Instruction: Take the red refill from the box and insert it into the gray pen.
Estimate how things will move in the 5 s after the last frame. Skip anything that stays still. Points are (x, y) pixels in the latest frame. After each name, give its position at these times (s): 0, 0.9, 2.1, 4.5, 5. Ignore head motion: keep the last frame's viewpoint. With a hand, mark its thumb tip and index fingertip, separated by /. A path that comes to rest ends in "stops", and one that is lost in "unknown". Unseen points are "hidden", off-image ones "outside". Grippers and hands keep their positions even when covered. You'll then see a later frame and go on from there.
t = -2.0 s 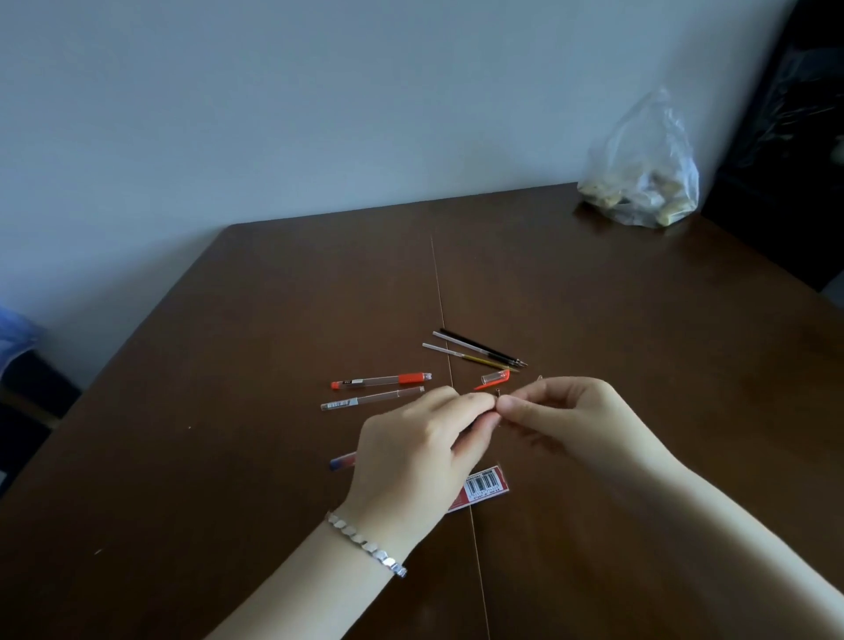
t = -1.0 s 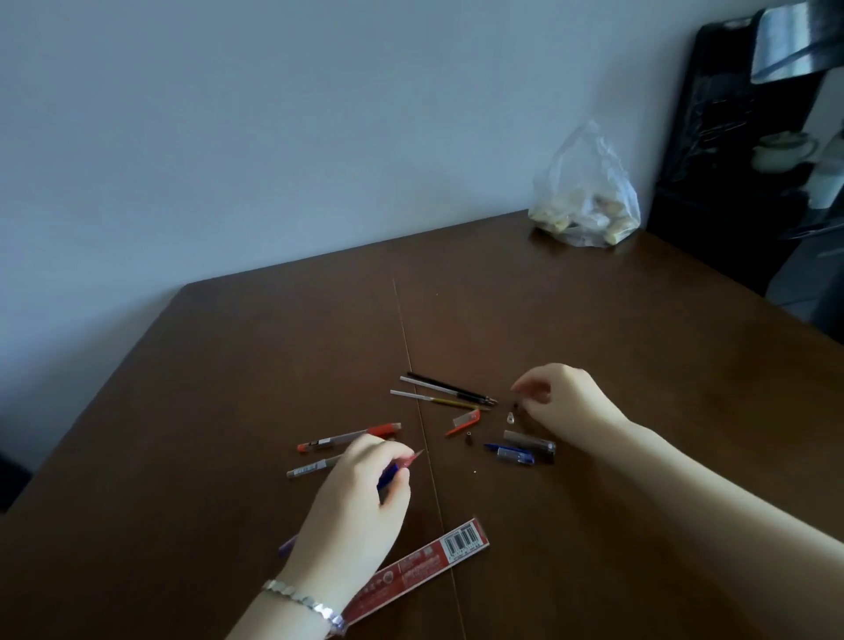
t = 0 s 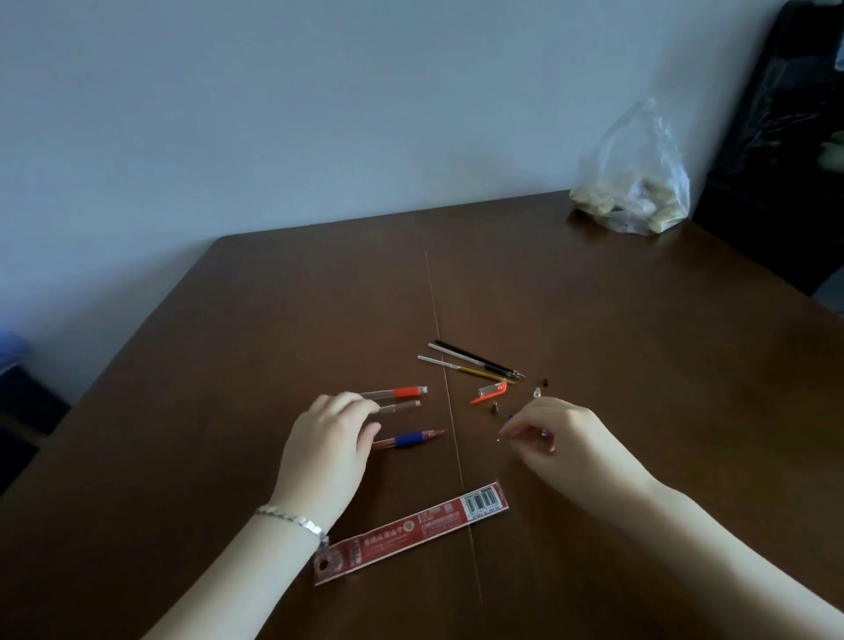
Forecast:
clear gray pen: (385, 409) (429, 459) (442, 463) hidden hidden
red refill package: (410, 532) (434, 500) (451, 467) (418, 504) (418, 504)
red refill: hidden hidden hidden (535, 436) (496, 443)
tiny black refill tip protector: hidden hidden hidden (620, 415) (521, 436)
left hand: (378, 418)/(382, 398) (469, 480)/(453, 445) (488, 471)/(484, 466) unknown
right hand: (519, 438)/(495, 435) (496, 457)/(477, 443) (540, 430)/(539, 437) (560, 429)/(556, 408) (531, 419)/(519, 432)

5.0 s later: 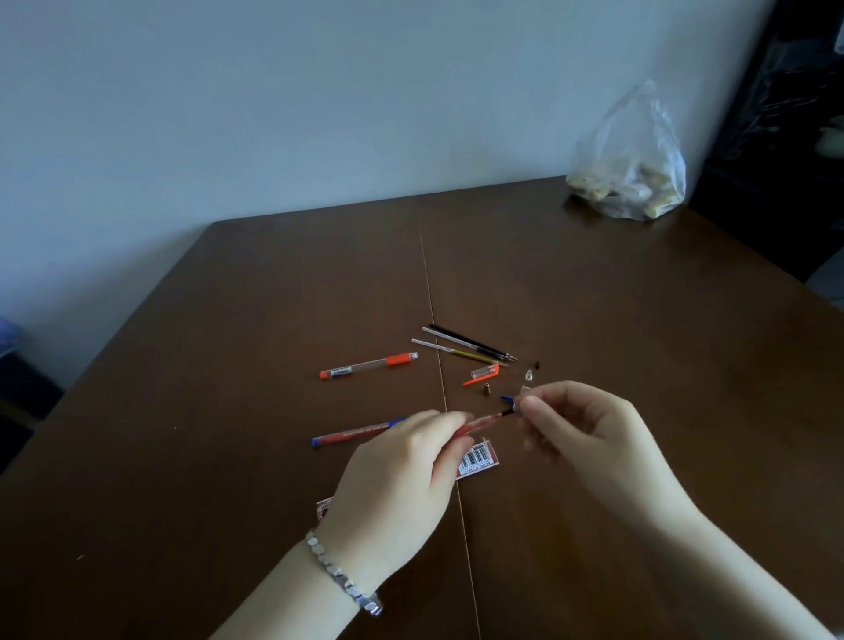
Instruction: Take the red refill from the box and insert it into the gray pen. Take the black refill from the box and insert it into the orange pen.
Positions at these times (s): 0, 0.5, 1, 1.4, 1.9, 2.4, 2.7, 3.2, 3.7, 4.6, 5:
clear gray pen: hidden (351, 472) (401, 417) (347, 396) (353, 396) stops
orange-grip pen: (368, 366) (368, 366) (368, 366) (368, 366) (368, 366) (368, 366) (368, 366) (368, 366) (368, 366) (399, 350) (442, 388)
red refill package: (468, 462) (468, 462) (468, 462) (468, 462) (468, 462) (426, 452) (441, 455) (420, 458) (424, 465) (438, 468) (438, 468)
dark ink refill: hidden hidden hidden hidden hidden hidden hidden (526, 412) (556, 391) (576, 384) (559, 383)
tiny black refill tip protector: (509, 412) (528, 387) (540, 372) (548, 362) stops
right hand: (520, 397)/(508, 409) (497, 405)/(495, 430) (549, 332)/(555, 345) (555, 363)/(541, 352) (466, 442)/(476, 390) (517, 423)/(522, 420) (516, 433)/(503, 427) (594, 375)/(596, 389) (568, 390)/(558, 397) (565, 392)/(562, 384) (549, 389)/(529, 377)

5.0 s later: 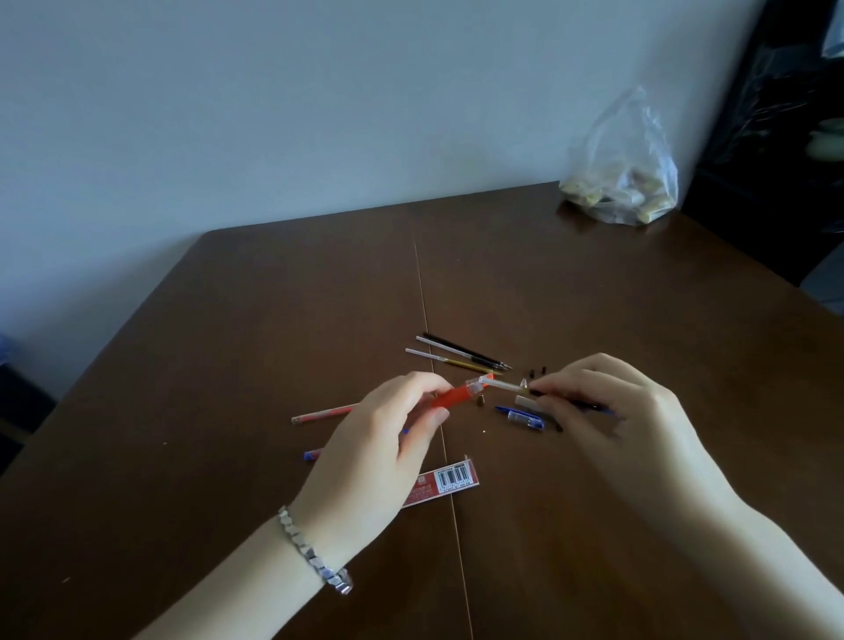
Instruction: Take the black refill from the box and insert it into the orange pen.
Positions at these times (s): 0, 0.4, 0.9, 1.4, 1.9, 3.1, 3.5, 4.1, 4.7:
orange-grip pen: (433, 402) (440, 425) (434, 427) (455, 446) (446, 454) (391, 434) (412, 443) (429, 449) (446, 439)
dark ink refill: (551, 396) (554, 413) (556, 416) (517, 434) (511, 413) (434, 397) hidden hidden hidden
metal pen tip cone: (480, 400) (480, 400) (480, 400) (480, 400) (480, 400) (458, 379) (469, 402) (484, 414) (504, 400)
left hand: (450, 412)/(461, 382) (459, 433)/(475, 412) (454, 432)/(468, 406) (462, 452)/(476, 426) (466, 449)/(483, 431) (414, 429)/(418, 414) (437, 436)/(444, 410) (460, 439)/(471, 422) (476, 426)/(484, 412)
right hand: (542, 402)/(521, 390) (548, 419)/(527, 410) (563, 424)/(540, 413) (542, 432)/(516, 418) (516, 393)/(497, 412) (460, 374)/(452, 376) (465, 399)/(455, 398) (482, 413)/(479, 423) (500, 401)/(472, 407)

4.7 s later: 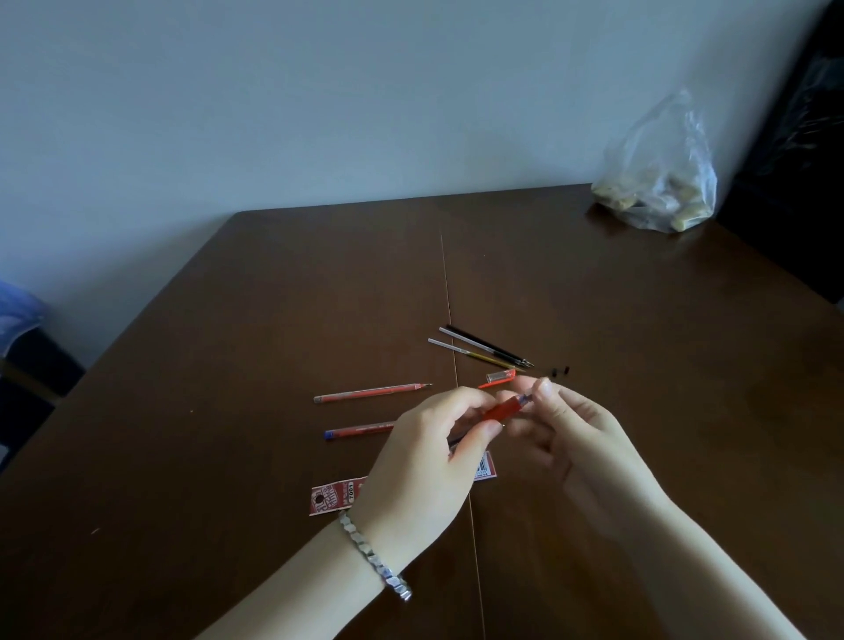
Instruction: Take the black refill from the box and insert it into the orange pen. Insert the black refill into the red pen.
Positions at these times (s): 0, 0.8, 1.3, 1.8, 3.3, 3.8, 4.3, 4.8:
clear gray pen: (372, 392) (372, 392) (372, 392) (372, 392) (372, 392) (372, 392) (372, 392) (408, 390)
orange-grip pen: (475, 425) (488, 420) (500, 410) (419, 380) (466, 427) (382, 347) (371, 379) (371, 379)
orange pen cap: (498, 379) (498, 379) (498, 379) hidden (523, 413) (414, 354) (413, 378) (413, 378)
metal pen tip cone: (534, 392) (546, 385) (549, 379) (469, 361) hidden hidden hidden hidden
clear pen tip cone: (547, 380) (547, 380) (547, 380) (547, 380) (547, 380) (547, 380) (556, 384) (564, 388)
left hand: (503, 416)/(512, 403) (510, 415)/(521, 403) (512, 410)/(517, 402) (439, 382)/(443, 363) (479, 443)/(496, 445) (383, 348)/(385, 346) (385, 374)/(392, 355) (406, 378)/(404, 374)
right hand: (531, 392)/(500, 397) (531, 396)/(507, 392) (534, 387)/(508, 384) (484, 375)/(477, 361) (517, 438)/(508, 415) (586, 425)/(580, 411) (543, 373)/(547, 360) (562, 390)/(556, 382)

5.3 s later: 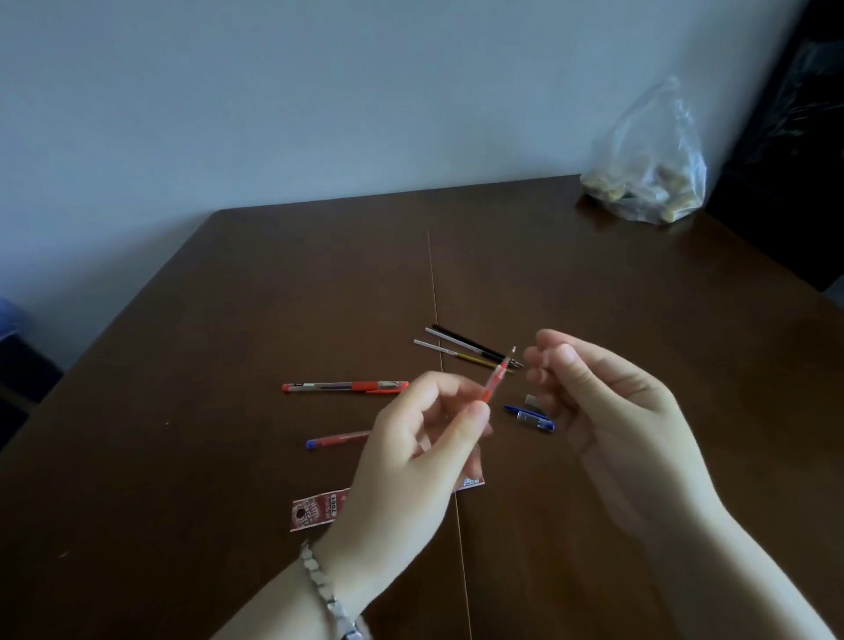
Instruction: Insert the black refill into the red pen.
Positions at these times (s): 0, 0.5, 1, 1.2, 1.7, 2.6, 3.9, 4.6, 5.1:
clear gray pen: (477, 402) (494, 431) (499, 435) (505, 433) (509, 440) (515, 456) (423, 456) (430, 473) (427, 451)
gray pen cap: (534, 401) hidden hidden hidden hidden hidden (538, 399) (520, 422) (487, 439)
clear pen tip cone: (551, 350) (527, 383) (528, 396) (530, 391) (534, 389) (549, 392) (480, 406) hidden hidden
left hand: (488, 406)/(495, 415) (496, 430)/(507, 434) (498, 431)/(509, 431) (502, 429)/(512, 427) (505, 430)/(515, 424) (510, 439)/(534, 434) (442, 429)/(450, 398) (449, 434)/(459, 398) (441, 429)/(432, 422)
right hand: (564, 360)/(532, 340) (536, 392)/(499, 376) (535, 402)/(505, 426) (528, 404)/(498, 410) (527, 411)/(503, 419) (539, 410)/(501, 402) (536, 389)/(521, 386) (525, 400)/(507, 396) (482, 439)/(468, 412)

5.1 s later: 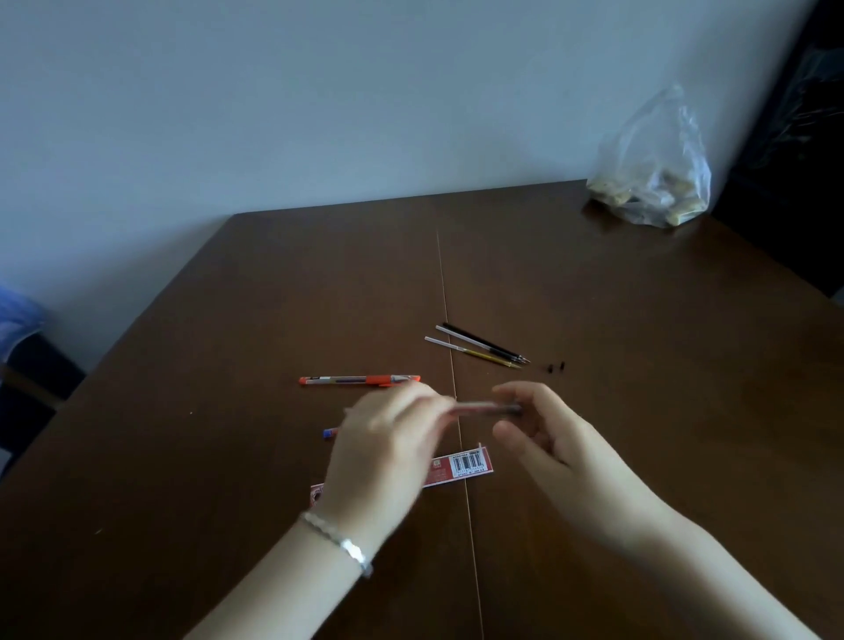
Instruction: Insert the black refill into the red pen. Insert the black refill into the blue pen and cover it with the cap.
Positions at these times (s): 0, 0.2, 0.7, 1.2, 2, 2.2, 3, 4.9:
blue-grip pen: (330, 433) (330, 433) (330, 433) (417, 397) (492, 421) (489, 422) (496, 427) (422, 413)
clear gray pen: (448, 409) (360, 387) (347, 398) stops
gray pen cap: (498, 409) (399, 382) (393, 393) stops
metal pen tip cone: (576, 421) (576, 421) (576, 421) (568, 401) (533, 361) (550, 355) (537, 388) (461, 387)
left hand: (453, 415)/(444, 410) (366, 387)/(368, 385) (405, 400)/(411, 391) (413, 397)/(416, 388) (488, 430)/(504, 428) (488, 432)/(501, 426) (500, 438)/(508, 432) (418, 419)/(425, 401)
right hand: (492, 425)/(479, 398) (543, 421)/(533, 397) (586, 427)/(586, 396) (567, 403)/(563, 395) (544, 369)/(507, 365) (559, 364)/(530, 354) (543, 389)/(510, 385) (548, 400)/(535, 395)

